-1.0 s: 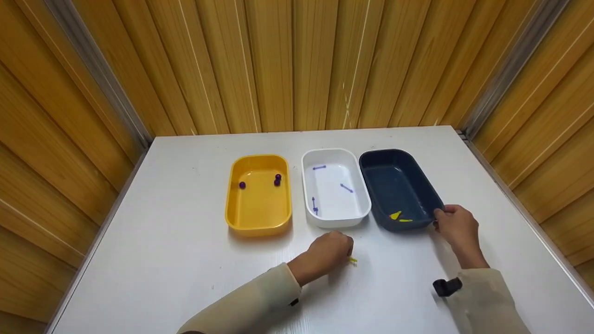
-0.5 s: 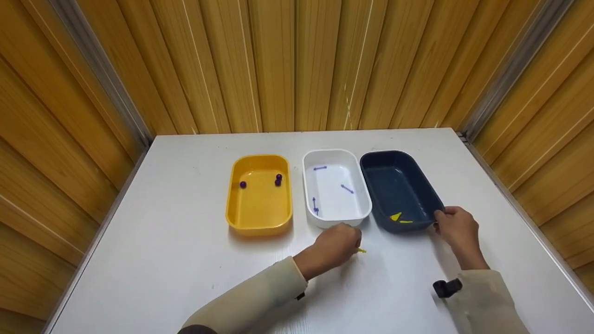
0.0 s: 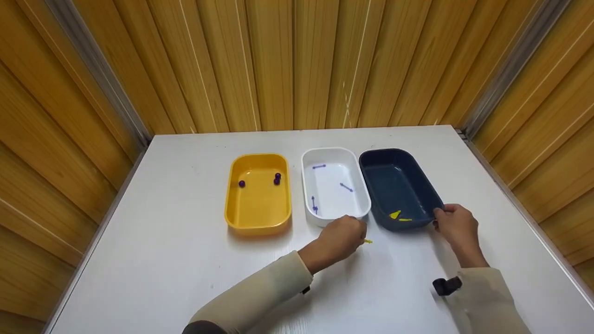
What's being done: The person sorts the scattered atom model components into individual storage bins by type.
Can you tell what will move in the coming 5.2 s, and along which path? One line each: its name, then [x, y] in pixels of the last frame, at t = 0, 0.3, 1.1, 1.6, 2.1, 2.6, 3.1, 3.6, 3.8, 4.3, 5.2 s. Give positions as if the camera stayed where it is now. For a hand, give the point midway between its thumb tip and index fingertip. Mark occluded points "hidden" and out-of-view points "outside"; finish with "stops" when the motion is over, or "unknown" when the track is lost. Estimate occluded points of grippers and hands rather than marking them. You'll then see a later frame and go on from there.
small yellow plastic model piece: [368, 241] [373, 236] [379, 229] [381, 225] [386, 222] [388, 218] [393, 215] [395, 214] [395, 213] [398, 212] hidden
left hand: [366, 242] [371, 237] [378, 231] [380, 227] [386, 224] [388, 220] [390, 215] stops

